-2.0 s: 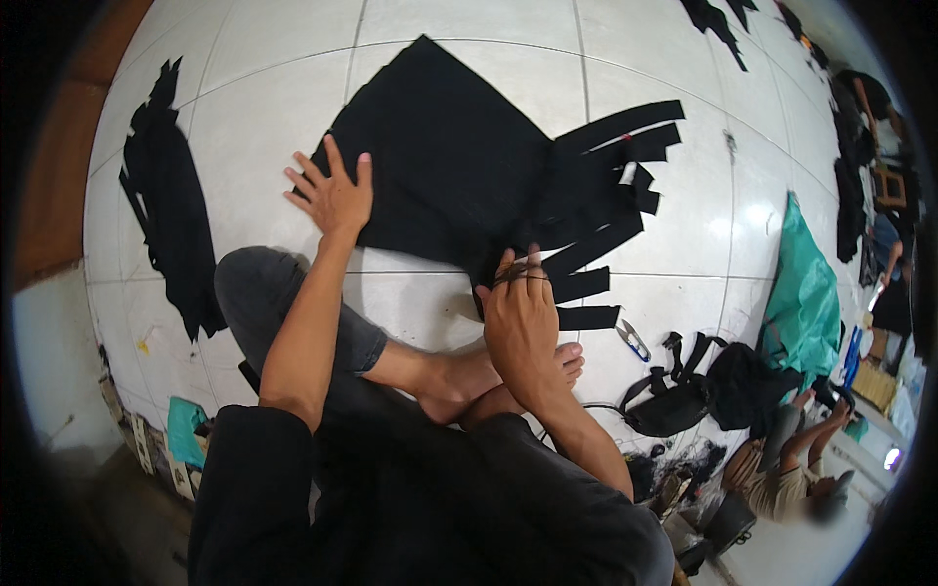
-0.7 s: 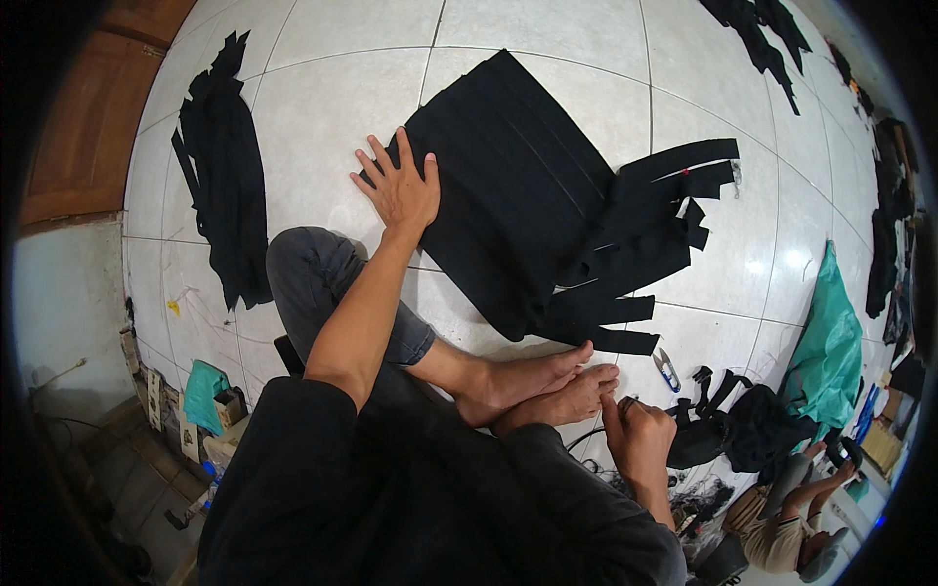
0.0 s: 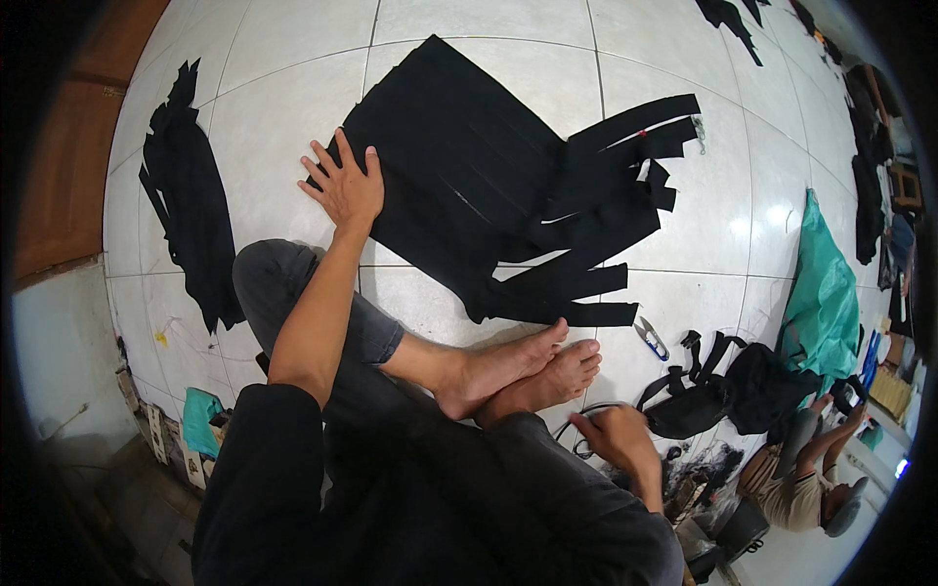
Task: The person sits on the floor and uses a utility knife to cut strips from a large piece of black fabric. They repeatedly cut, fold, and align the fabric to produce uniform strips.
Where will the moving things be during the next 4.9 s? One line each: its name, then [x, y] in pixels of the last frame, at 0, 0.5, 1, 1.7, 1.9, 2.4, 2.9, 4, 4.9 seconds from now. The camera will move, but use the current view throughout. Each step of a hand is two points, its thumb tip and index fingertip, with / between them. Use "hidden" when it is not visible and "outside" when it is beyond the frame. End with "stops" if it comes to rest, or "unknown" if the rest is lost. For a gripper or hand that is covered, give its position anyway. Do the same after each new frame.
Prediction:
black fabric panel of joined strips: [487, 183] [503, 183] [527, 183] [527, 183] [527, 183] [527, 183] [512, 174] [539, 152] [539, 152]
long black fabric strip: hidden hidden hidden hidden hidden hidden [459, 275] [468, 251] [530, 257]
tangle of black thread: [594, 420] [629, 366] [620, 372] [637, 387] [563, 339] hidden hidden hidden hidden
right hand: [574, 430]/[596, 425] [611, 365]/[624, 376] [648, 384]/[610, 343] [636, 359]/[657, 345] [569, 357]/[577, 333] [643, 497]/[654, 501] [540, 247]/[556, 218] [498, 258]/[518, 256] [618, 269]/[600, 289]

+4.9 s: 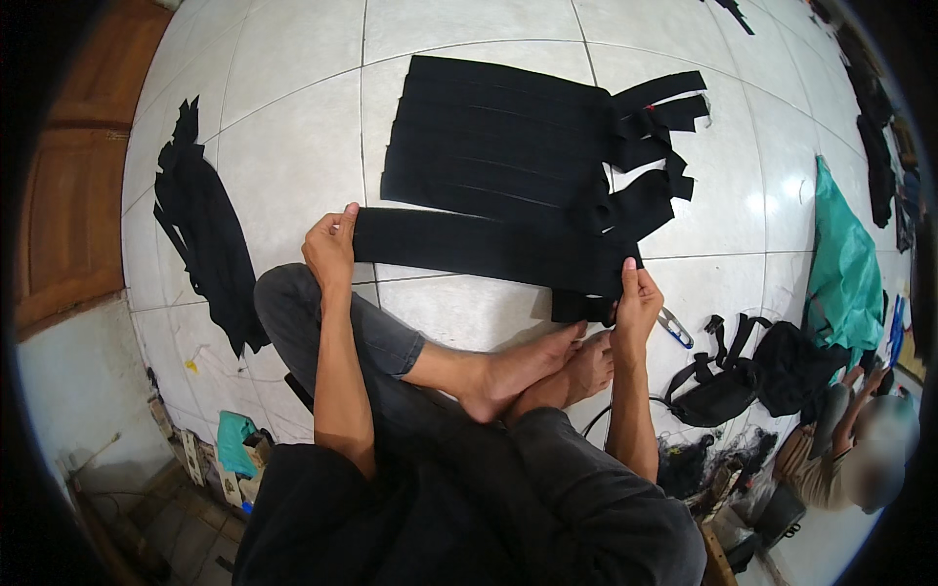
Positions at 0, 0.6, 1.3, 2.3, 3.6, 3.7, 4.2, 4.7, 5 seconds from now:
long black fabric strip: [542, 256] [518, 291] [510, 309] [527, 326] [525, 290] [532, 294] [545, 311] stops
left hand: [355, 203]/[346, 224] [548, 252]/[525, 256] [550, 244]/[524, 241] [563, 251]/[535, 247] [469, 259]/[456, 220] [465, 254]/[449, 215] [459, 250]/[447, 210] stops
right hand: [632, 258]/[616, 280] [548, 294]/[553, 298] [532, 308]/[530, 299] [534, 300]/[531, 298] [591, 291]/[583, 304] [609, 312]/[604, 323] [632, 353]/[630, 365] [666, 392]/[663, 400] [704, 444]/[699, 452]

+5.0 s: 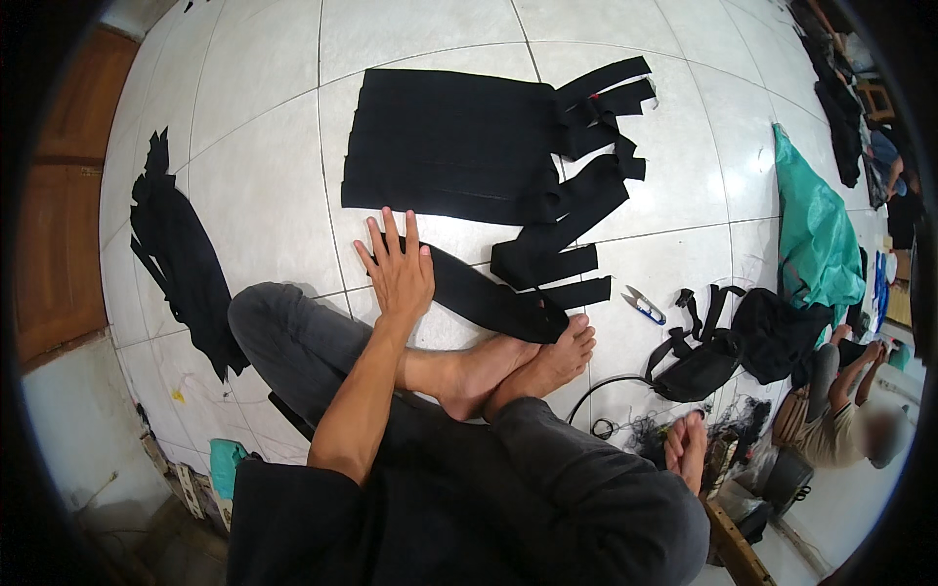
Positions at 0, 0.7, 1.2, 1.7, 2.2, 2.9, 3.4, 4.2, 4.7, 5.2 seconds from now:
black fabric panel of joined strips: [487, 149] [487, 149] [487, 149] [487, 149] [487, 149] [450, 201] [456, 193] [457, 192] [452, 202] [446, 195]
long black fabric strip: [513, 312] [471, 283] [200, 121] [126, 264] hidden hidden hidden hidden hidden hidden
left hand: [423, 249]/[409, 212] [400, 278]/[398, 257] unknown
right hand: [693, 419]/[689, 427] [674, 412]/[690, 405] [621, 340]/[633, 329] [627, 350]/[634, 340] [635, 320]/[636, 307] [614, 273]/[625, 246] [512, 281]/[517, 256] [481, 279]/[496, 261] [497, 285]/[508, 283] [490, 259]/[492, 257]

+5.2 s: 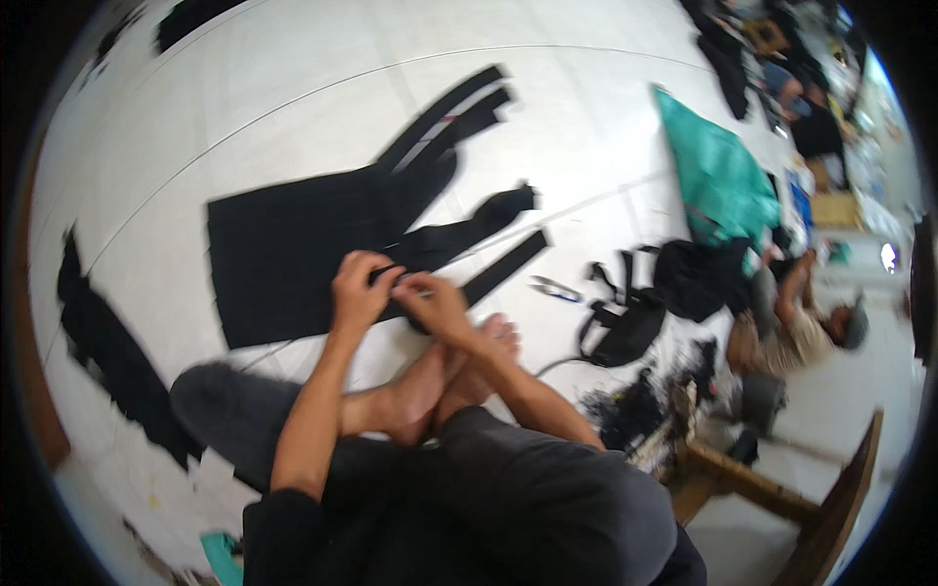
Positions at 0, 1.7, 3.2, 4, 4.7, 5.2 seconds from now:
left hand: [396, 270]/[385, 267] [395, 314]/[391, 299] [398, 252]/[384, 257] stops
right hand: [396, 291]/[398, 288] [473, 261]/[469, 269] [410, 282]/[418, 283] [413, 270]/[417, 270] [412, 268]/[416, 269] [410, 282]/[416, 281]

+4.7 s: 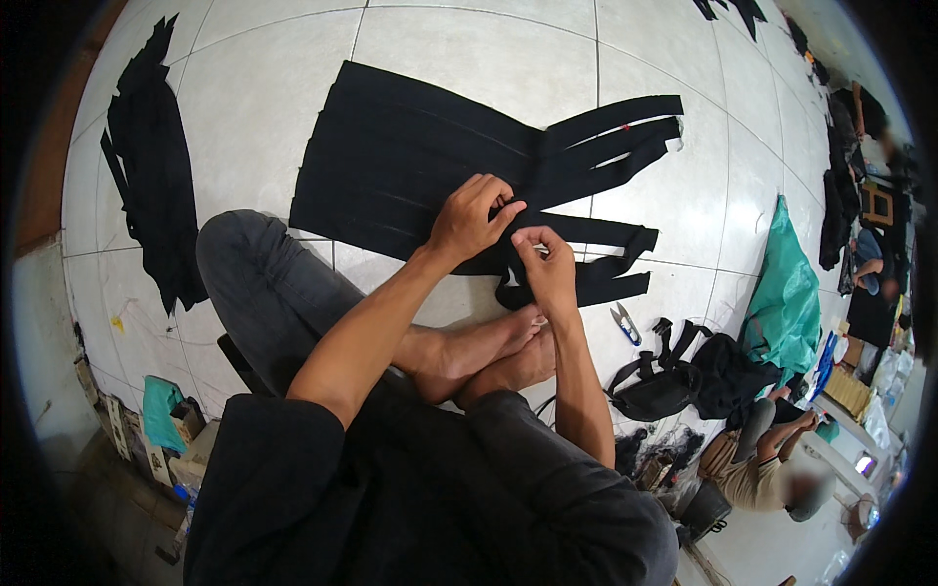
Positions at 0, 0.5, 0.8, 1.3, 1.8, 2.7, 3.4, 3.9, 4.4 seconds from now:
left hand: [520, 204]/[505, 199] [520, 202]/[504, 198] [525, 207]/[507, 201] [525, 207]/[509, 199] [560, 246]/[564, 223] [505, 215]/[503, 215] [511, 224]/[514, 222] [532, 246]/[534, 232] [533, 227]/[524, 220]
right hand: [524, 230]/[524, 232] [515, 241]/[519, 243] [522, 233]/[519, 238] [559, 226]/[551, 233] [650, 265]/[635, 268] [527, 269]/[534, 277] [494, 303]/[501, 300] [556, 271]/[536, 280] [528, 269]/[528, 264]

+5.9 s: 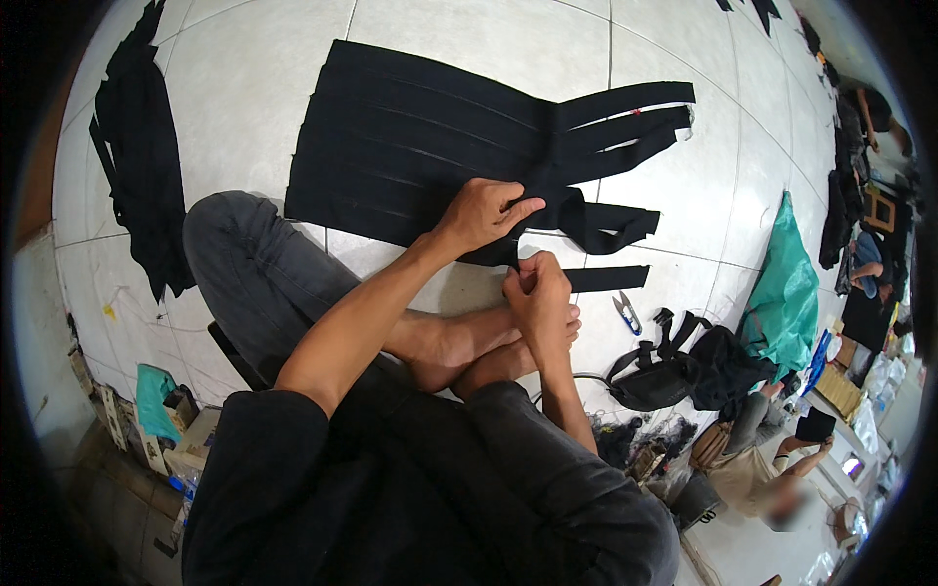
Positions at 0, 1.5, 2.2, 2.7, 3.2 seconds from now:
black fabric panel of joined strips: [472, 154] [501, 158] [474, 142] [462, 154] [473, 154]
left hand: [540, 202]/[498, 208] [510, 228]/[497, 237] [417, 127]/[401, 91] [436, 175]/[416, 138] [436, 173]/[405, 138]
right hand: [511, 273]/[525, 269] [541, 209]/[512, 190] [643, 328]/[641, 323] [497, 279]/[535, 277] [451, 277]/[458, 287]

